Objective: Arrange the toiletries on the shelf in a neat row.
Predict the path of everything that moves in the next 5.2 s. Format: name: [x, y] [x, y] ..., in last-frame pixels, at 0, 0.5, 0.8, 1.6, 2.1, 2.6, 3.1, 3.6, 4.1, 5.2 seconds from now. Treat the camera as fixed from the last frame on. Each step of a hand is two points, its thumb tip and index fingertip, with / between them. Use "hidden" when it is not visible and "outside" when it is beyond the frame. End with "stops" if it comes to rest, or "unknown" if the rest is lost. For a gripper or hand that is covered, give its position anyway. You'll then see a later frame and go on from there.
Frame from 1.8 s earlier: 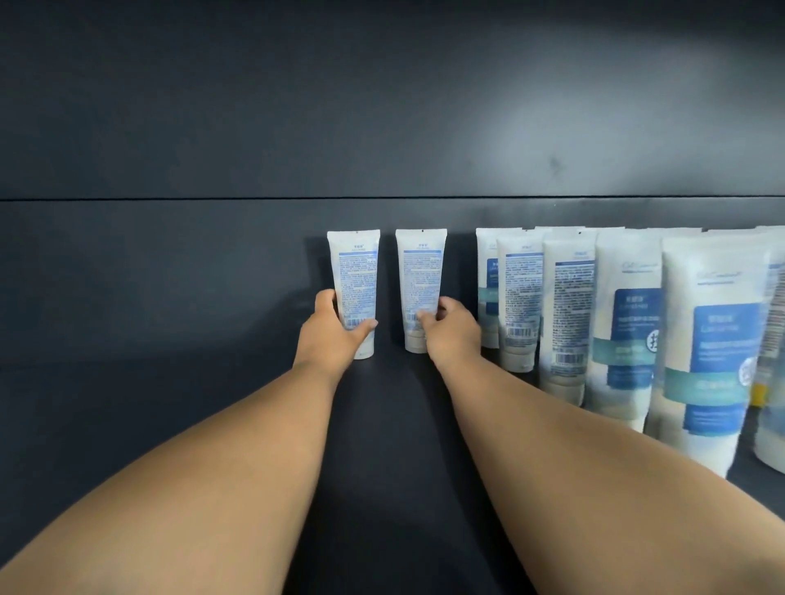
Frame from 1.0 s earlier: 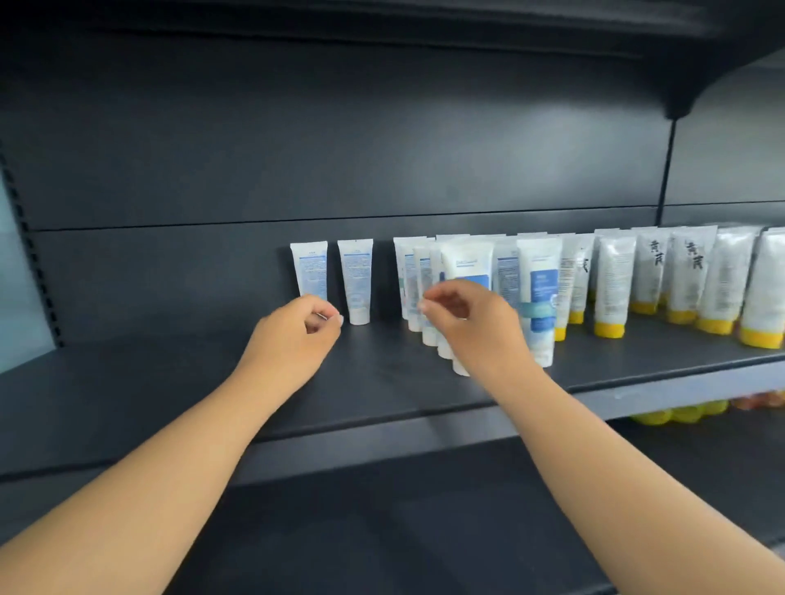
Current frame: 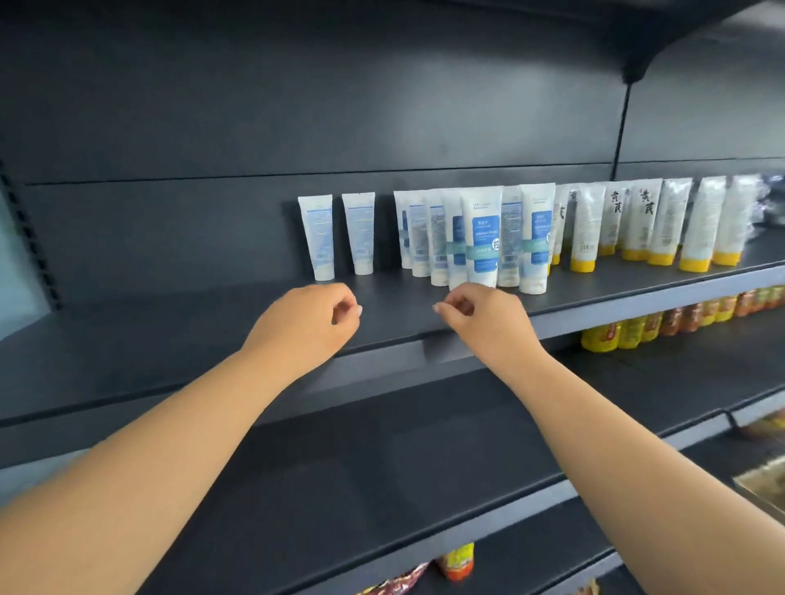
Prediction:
white tube with blue label: [319, 236] [319, 236] [319, 236] [319, 236] [314, 236] [307, 236] [296, 237] [295, 237] [294, 236] [290, 202]
white tube with blue label: [361, 232] [361, 232] [361, 232] [361, 232] [360, 234] [361, 235] [363, 237] [350, 235] [348, 234] [336, 239]
left hand: [357, 298]/[356, 306] [263, 274]/[257, 290] [251, 227]/[249, 238] [309, 184]/[307, 180] [321, 200]/[330, 198] [316, 203]/[314, 204] [302, 205]/[307, 194] [302, 204]/[302, 202] [301, 201]/[300, 200] [415, 179]/[408, 189]
right hand: [437, 298]/[443, 304] [369, 270]/[378, 277] [342, 223]/[352, 233] [363, 193]/[365, 209] [351, 182]/[351, 190] [343, 183]/[359, 201] [359, 197]/[360, 195] [349, 202]/[341, 196] [347, 198]/[341, 192] [480, 160]/[486, 167]

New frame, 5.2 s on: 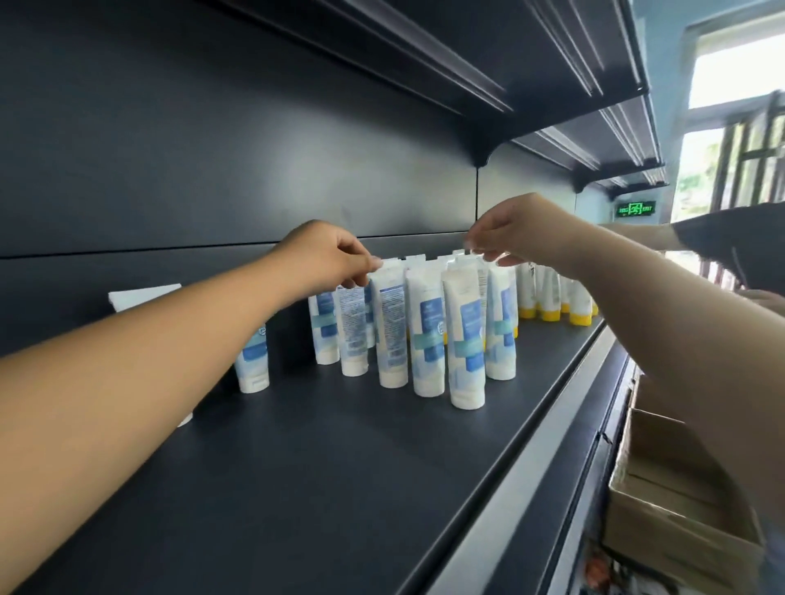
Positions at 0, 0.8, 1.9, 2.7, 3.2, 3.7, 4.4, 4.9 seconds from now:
white tube with blue label: [466, 337] [446, 329] [171, 366] [174, 378] stops
white tube with blue label: [502, 321] [490, 311] [274, 339] [263, 346] stops
white tube with blue label: hidden hidden [457, 307] [457, 307] [457, 307] [457, 307] [473, 315] [467, 313]
left hand: [384, 261]/[376, 274] [446, 269]/[442, 273] [169, 296]/[166, 300] [174, 256]/[172, 260] [301, 287]/[290, 274] [296, 283]/[281, 281] [437, 264]/[430, 249] [422, 270]/[421, 265]
right hand: [464, 238]/[464, 245] [457, 253]/[483, 251] [233, 285]/[279, 294] [255, 248]/[293, 252] [406, 204]/[417, 219] [422, 235]/[430, 246] [454, 258]/[459, 252] [457, 258]/[454, 238]

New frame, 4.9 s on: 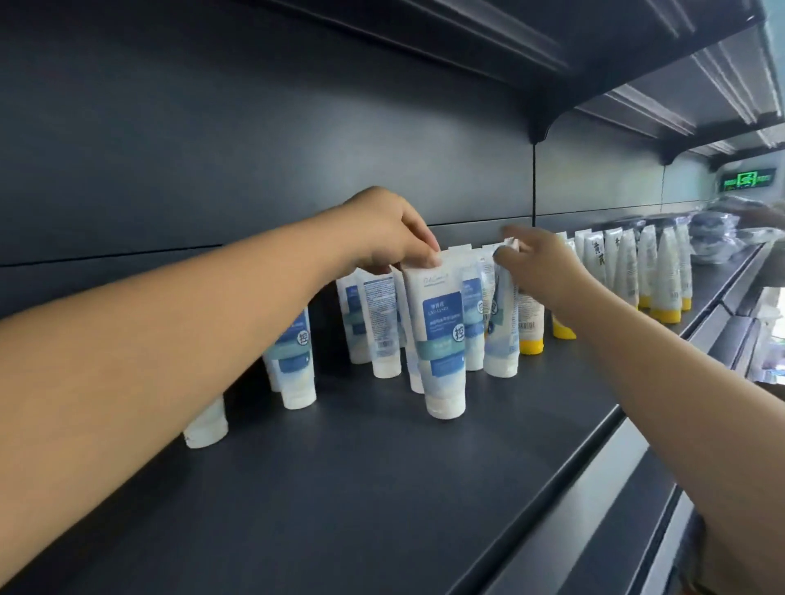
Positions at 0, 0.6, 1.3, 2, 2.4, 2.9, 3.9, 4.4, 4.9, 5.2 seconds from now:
white tube with blue label: [439, 335] [189, 383] [160, 394] [161, 401] [161, 401] [161, 401] [161, 401] [161, 401] hidden hidden
white tube with blue label: [502, 310] [323, 357] [284, 354] [288, 363] stops
white tube with blue label: [411, 337] [411, 337] [411, 337] [411, 337] [411, 337] [418, 332] [181, 421] [142, 448] [71, 475] [53, 475]
white tube with blue label: [472, 307] [472, 307] [472, 307] [472, 307] [472, 307] [464, 306] [304, 381] [296, 379] [302, 379] [305, 377]
left hand: [445, 261]/[441, 255] [224, 279]/[223, 280] [183, 296]/[181, 298] [175, 289]/[175, 291] [338, 232]/[331, 238] [433, 261]/[410, 265] [228, 313]/[231, 310] [203, 339]/[220, 327] [150, 332]/[161, 333] [145, 354]/[144, 348]
right hand: [494, 246]/[492, 222] [326, 276]/[309, 266] [288, 286]/[277, 263] [295, 272]/[291, 248] [407, 211]/[408, 201] [458, 256]/[463, 240] [315, 280]/[324, 277] [306, 280]/[311, 279] [307, 284]/[305, 284] [310, 285]/[308, 287]

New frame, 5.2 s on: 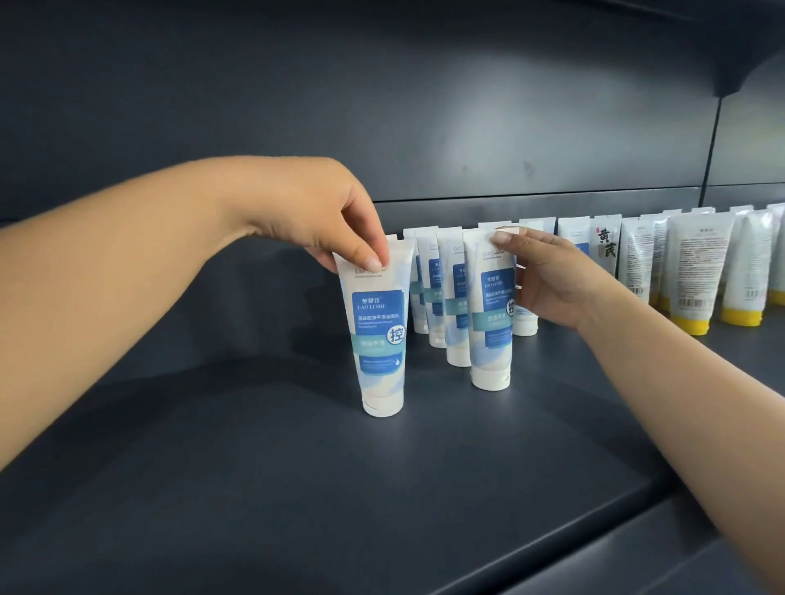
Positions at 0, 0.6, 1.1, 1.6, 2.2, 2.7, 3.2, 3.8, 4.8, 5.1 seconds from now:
white tube with blue label: [525, 317] [525, 317] [525, 317] [525, 317] [525, 317] [525, 317] [525, 317] [525, 317] [525, 317] [516, 276]
white tube with blue label: [574, 237] [574, 237] [574, 237] [574, 237] [574, 237] [574, 237] [574, 237] [574, 237] [574, 237] [579, 263]
left hand: [385, 270]/[390, 264] [371, 259]/[387, 247] [404, 220]/[409, 207] [659, 216]/[661, 216] unknown
right hand: [486, 235]/[486, 236] [483, 238]/[481, 236] [505, 225]/[508, 227] [622, 244]/[631, 257] unknown

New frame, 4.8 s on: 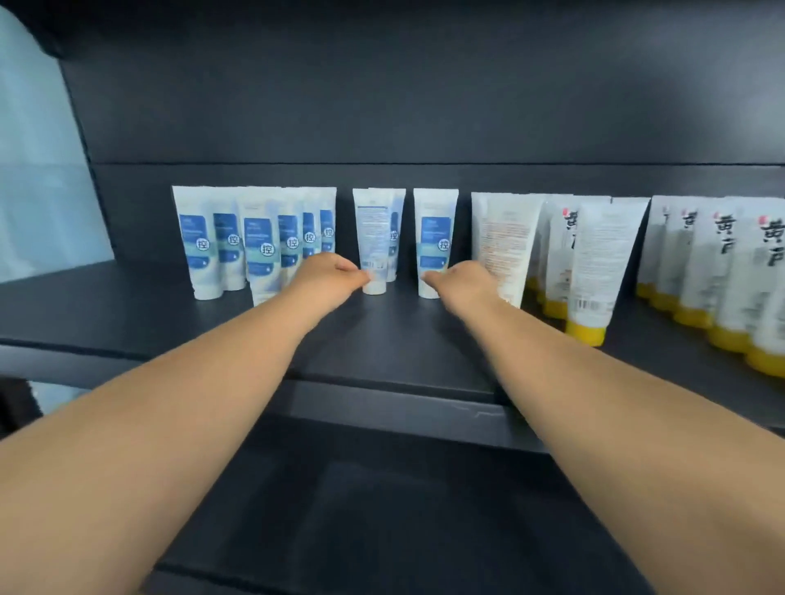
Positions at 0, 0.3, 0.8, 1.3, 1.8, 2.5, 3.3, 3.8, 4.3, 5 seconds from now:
white tube with blue label: [199, 242] [199, 242] [199, 242] [199, 242] [199, 242] [199, 242] [202, 241] [310, 249] [348, 243] [348, 242]
white tube with blue label: [261, 244] [261, 244] [261, 244] [261, 244] [261, 244] [261, 244] [264, 246] [393, 250] [416, 246] [417, 243]
left hand: [372, 272]/[367, 281] [388, 250]/[341, 236] [389, 256]/[376, 243] [376, 256]/[376, 248] [378, 254]/[378, 249] [326, 273]/[323, 272] [232, 255]/[219, 247] [336, 268]/[314, 254] [372, 259]/[336, 249] [347, 282]/[329, 275]
right hand: [422, 268]/[430, 280] [420, 252]/[446, 261] [423, 258]/[442, 259] [415, 256]/[431, 260] [414, 256]/[430, 258] [398, 257]/[403, 271] [257, 256]/[266, 255] [385, 262]/[391, 265] [409, 257]/[425, 254] [443, 301]/[444, 314]

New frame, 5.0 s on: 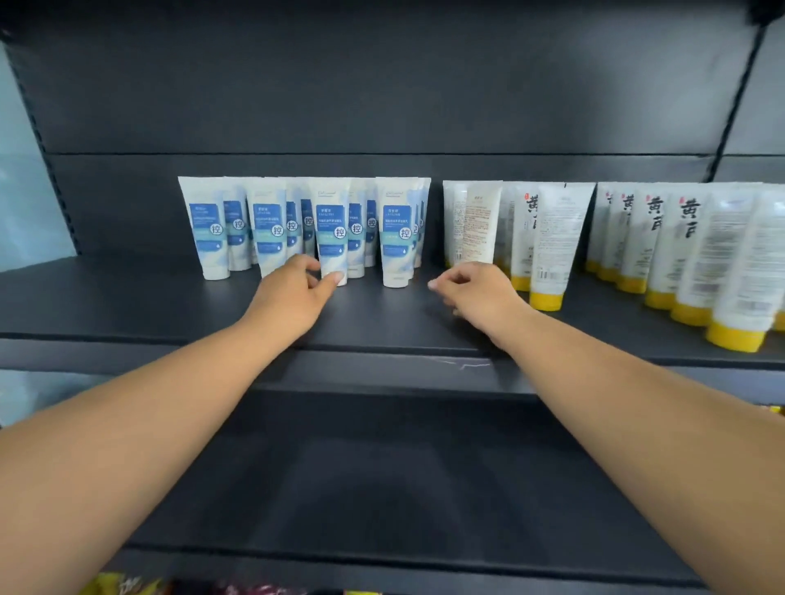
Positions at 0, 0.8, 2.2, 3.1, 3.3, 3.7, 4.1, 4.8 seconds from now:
white tube with yellow cap: [476, 229] [476, 229] [471, 246] [481, 246] [479, 247] [402, 250] [403, 256] [517, 249]
white tube with yellow cap: [558, 245] [558, 245] [558, 246] [558, 248] [546, 249] [471, 250] [486, 255] [583, 248]
left hand: [339, 264]/[319, 260] [490, 291]/[466, 290] [484, 243]/[465, 243] [481, 246]/[479, 237] [480, 247]/[479, 236] [399, 251]/[410, 239] [399, 256]/[410, 245] [521, 249]/[514, 237]
right hand: [428, 278]/[428, 290] [606, 290]/[602, 309] [557, 248]/[559, 235] [555, 244]/[558, 241] [546, 246]/[541, 246] [467, 246]/[467, 247] [482, 254]/[481, 255] [582, 247]/[580, 246]

